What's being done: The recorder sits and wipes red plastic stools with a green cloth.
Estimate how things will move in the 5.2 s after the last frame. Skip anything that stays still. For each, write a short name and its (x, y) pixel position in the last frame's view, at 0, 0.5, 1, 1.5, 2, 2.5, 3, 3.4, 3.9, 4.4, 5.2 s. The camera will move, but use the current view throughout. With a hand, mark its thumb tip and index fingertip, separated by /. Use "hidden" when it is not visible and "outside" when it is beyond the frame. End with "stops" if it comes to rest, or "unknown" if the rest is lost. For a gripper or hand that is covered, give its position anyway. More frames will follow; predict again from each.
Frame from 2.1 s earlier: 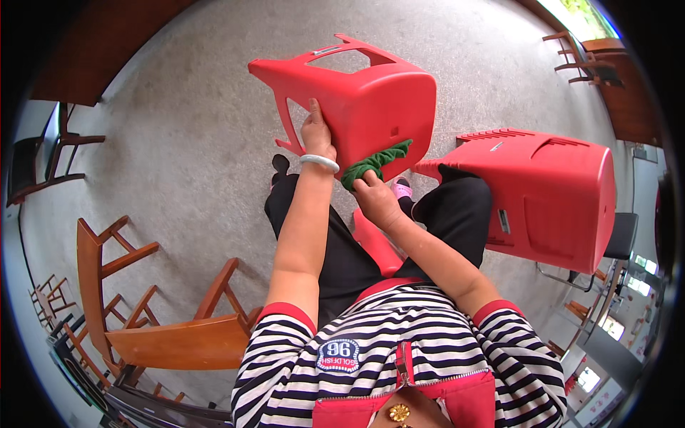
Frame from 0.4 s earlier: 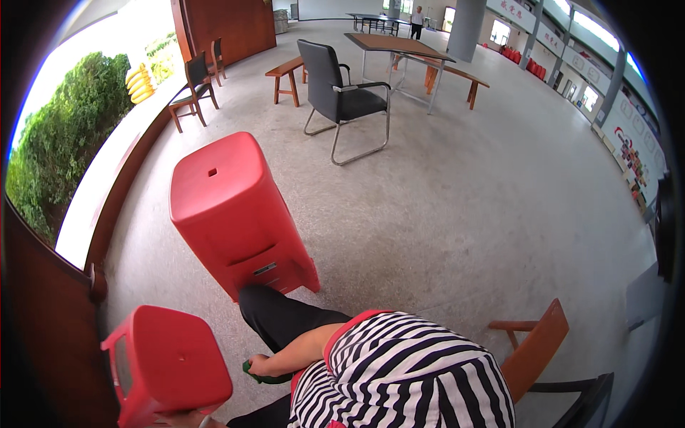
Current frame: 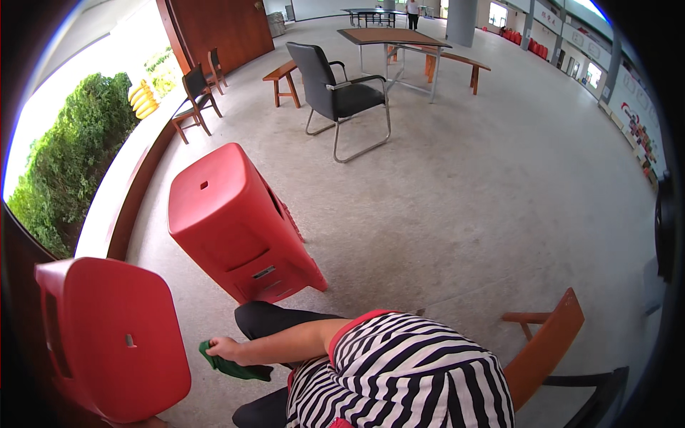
red plastic stool: (112, 337) (104, 285) (110, 229) (109, 208) (152, 210) (193, 171) (221, 211) (221, 211) (221, 211) (225, 220) (224, 209)
stack of red plastic stools: (244, 227) (244, 227) (244, 227) (244, 227) (244, 227) (244, 227) (244, 227) (244, 227) (244, 227) (246, 264) (256, 246)
green cloth: (230, 364) (224, 352) (246, 353) (267, 313) (258, 344) (220, 255) (226, 293) (307, 258) (307, 209) (282, 238) (359, 269)
left hand: (137, 403)/(122, 395) (94, 397)/(59, 380) unknown
right hand: (205, 354)/(207, 355) (169, 332)/(157, 316) (176, 330)/(165, 315) (155, 348)/(142, 321) (184, 324)/(174, 299) (177, 202)/(174, 199) (199, 253)/(196, 254) (301, 222)/(300, 223) (288, 158)/(287, 154) (279, 212)/(285, 206) (359, 260)/(356, 263)

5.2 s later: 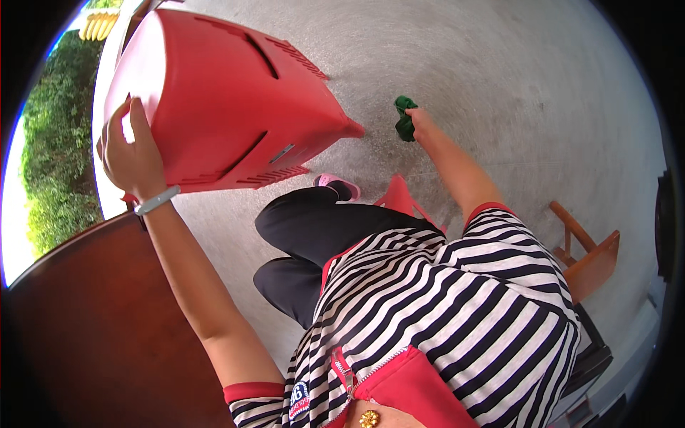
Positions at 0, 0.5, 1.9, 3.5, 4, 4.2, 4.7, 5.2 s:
red plastic stool: (203, 96) (207, 88) (172, 170) (174, 185) (172, 175) (169, 183) (174, 179) (163, 168)
stack of red plastic stools: (262, 128) (270, 120) (242, 173) (230, 192) (236, 177) (227, 187) (227, 184) (238, 190)
green cloth: (405, 118) (305, 72) (247, 214) (252, 180) (222, 228) (234, 212) (262, 168) (187, 232)
left hand: (136, 100)/(131, 101) (138, 117)/(144, 115) (113, 212)/(120, 210) (109, 216)/(116, 217) (111, 208)/(116, 213) (110, 216)/(115, 219) (111, 209)/(115, 213) (111, 210)/(116, 214)
right hand: (405, 107)/(402, 109) (307, 74)/(309, 72) (231, 217)/(238, 217) (233, 147)/(232, 149) (209, 217)/(212, 211) (229, 172)/(229, 168) (231, 187)/(237, 185) (179, 224)/(172, 225)

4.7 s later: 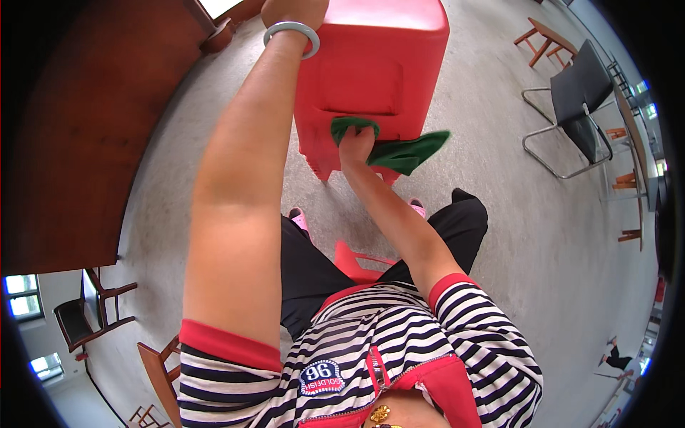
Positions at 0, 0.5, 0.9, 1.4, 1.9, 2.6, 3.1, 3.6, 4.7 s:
red plastic stool: (366, 64) (379, 50) (360, 59) (367, 53) (357, 61) (356, 52) (356, 47) (352, 50) (357, 57)
stack of red plastic stools: (359, 120) (359, 134) (348, 127) (354, 129) (348, 133) (353, 130) (357, 127) (351, 128) (359, 122)
green cloth: (385, 148) (318, 97) (392, 113) (339, 119) (384, 122) (333, 130) (353, 142) (345, 185) (310, 148)
left hand: outside outside outside outside outside outside (347, 141)/(340, 126) (346, 174)/(343, 177) (306, 130)/(306, 133)
right hand: (350, 124)/(353, 128) (324, 84)/(321, 75) (396, 114)/(387, 108) (321, 112)/(312, 106) (383, 121)/(372, 116) (348, 109)/(341, 101) (315, 100)/(319, 98) (332, 9)/outside (360, 9)/outside

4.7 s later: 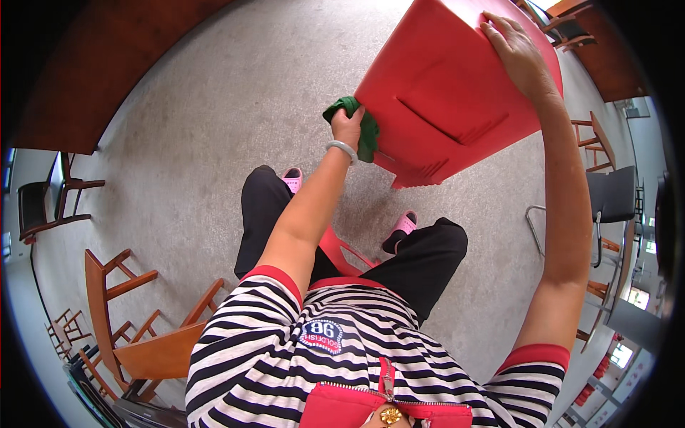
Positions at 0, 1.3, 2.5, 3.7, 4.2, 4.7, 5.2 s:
green cloth: (355, 123) (358, 117) (360, 132) (415, 137) (414, 133) (393, 149) (436, 148)
left hand: (361, 105)/(358, 107) (369, 102)/(367, 104) (367, 120)/(365, 119) (436, 136)/(425, 139) (428, 129)/(420, 137) (407, 138)/(396, 146) (450, 138)/(438, 140)
right hand: (495, 37)/(485, 16) (489, 25)/(491, 20) (504, 31)/(508, 25) (488, 35)/(492, 25) (479, 25)/(482, 23) (472, 18)/(474, 18) (474, 19)/(478, 19)

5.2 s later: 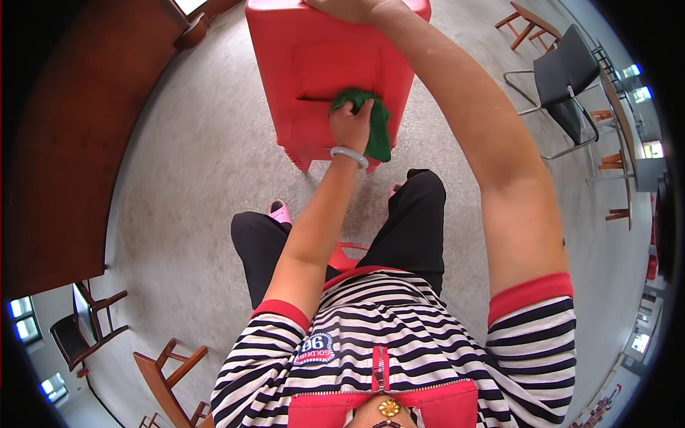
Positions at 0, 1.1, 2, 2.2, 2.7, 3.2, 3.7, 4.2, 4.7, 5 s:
red plastic stool: (334, 51) (330, 52) (333, 51) (327, 52) (326, 51) (332, 53) (328, 51) (324, 53) (328, 52) (319, 52)
stack of red plastic stools: (334, 112) (343, 107) (347, 107) (341, 108) (343, 108) (344, 109) (340, 109) (337, 111) (341, 109) (335, 108)
green cloth: (364, 118) (318, 113) (335, 113) (338, 114) (334, 121) (344, 121) (341, 116) (342, 116) (344, 115) (338, 120)
left hand: (371, 101)/(362, 110) (346, 115)/(337, 117) (366, 110)/(351, 113) (362, 113)/(346, 115) (347, 109)/(330, 115) (359, 111)/(340, 116) (354, 110)/(339, 113) (359, 109)/(344, 113) (363, 107)/(347, 111) (352, 109)/(335, 115)
right hand: outside outside outside outside outside outside outside outside outside (291, 1)/outside

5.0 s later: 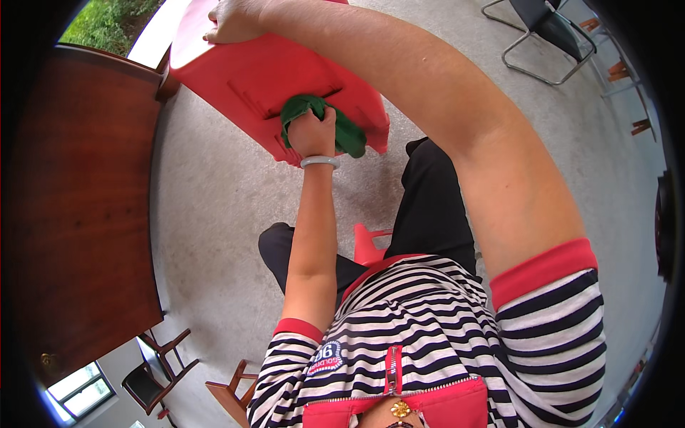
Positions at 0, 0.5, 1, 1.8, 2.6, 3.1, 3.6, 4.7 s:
red plastic stool: (270, 66) (273, 65) (281, 63) (283, 69) stops
green cloth: (321, 120) (324, 118) (337, 112) (381, 129) (317, 138) (350, 141) (328, 137) (338, 131)
left hand: (330, 104)/(317, 115) (337, 101)/(321, 112) (366, 107)/(355, 111) (399, 133)/(395, 136) (306, 124)/(311, 132) (326, 126)/(331, 128) (321, 124)/(322, 124) (323, 111)/(327, 113)
right hand: (216, 36)/(219, 29) (220, 33)/(220, 25) (224, 26)/(224, 19) (224, 26)/(227, 22) (210, 23)/outside (219, 25)/(226, 11) (210, 29)/(218, 14) (224, 27)/(238, 16)

